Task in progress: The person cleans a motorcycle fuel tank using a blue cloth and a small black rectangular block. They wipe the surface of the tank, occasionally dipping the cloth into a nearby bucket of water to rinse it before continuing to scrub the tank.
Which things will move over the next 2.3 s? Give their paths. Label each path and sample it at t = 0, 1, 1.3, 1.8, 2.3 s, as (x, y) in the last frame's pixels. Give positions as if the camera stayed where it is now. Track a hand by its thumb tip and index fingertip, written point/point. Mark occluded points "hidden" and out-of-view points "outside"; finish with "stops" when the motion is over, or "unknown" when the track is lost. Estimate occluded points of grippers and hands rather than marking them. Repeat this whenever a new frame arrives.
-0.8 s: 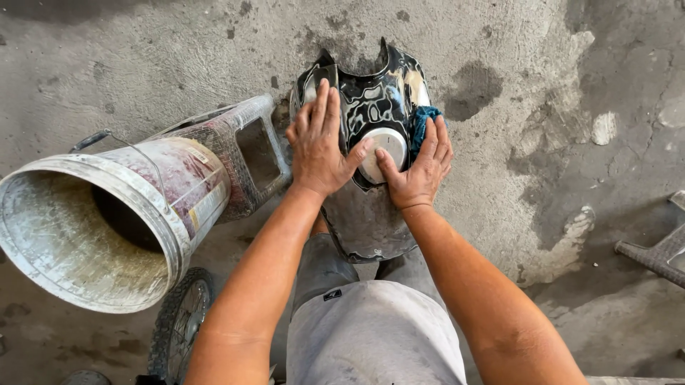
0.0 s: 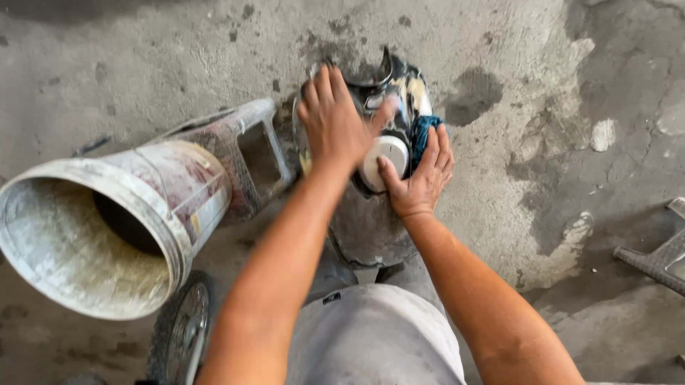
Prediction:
small black rectangular block: (338, 86) (342, 95) (330, 68) (328, 66) (349, 88)
left hand: (391, 96)/(331, 66) (396, 117)/(335, 79) (367, 67)/(315, 48) (361, 63)/(315, 44) (380, 97)/(337, 61)

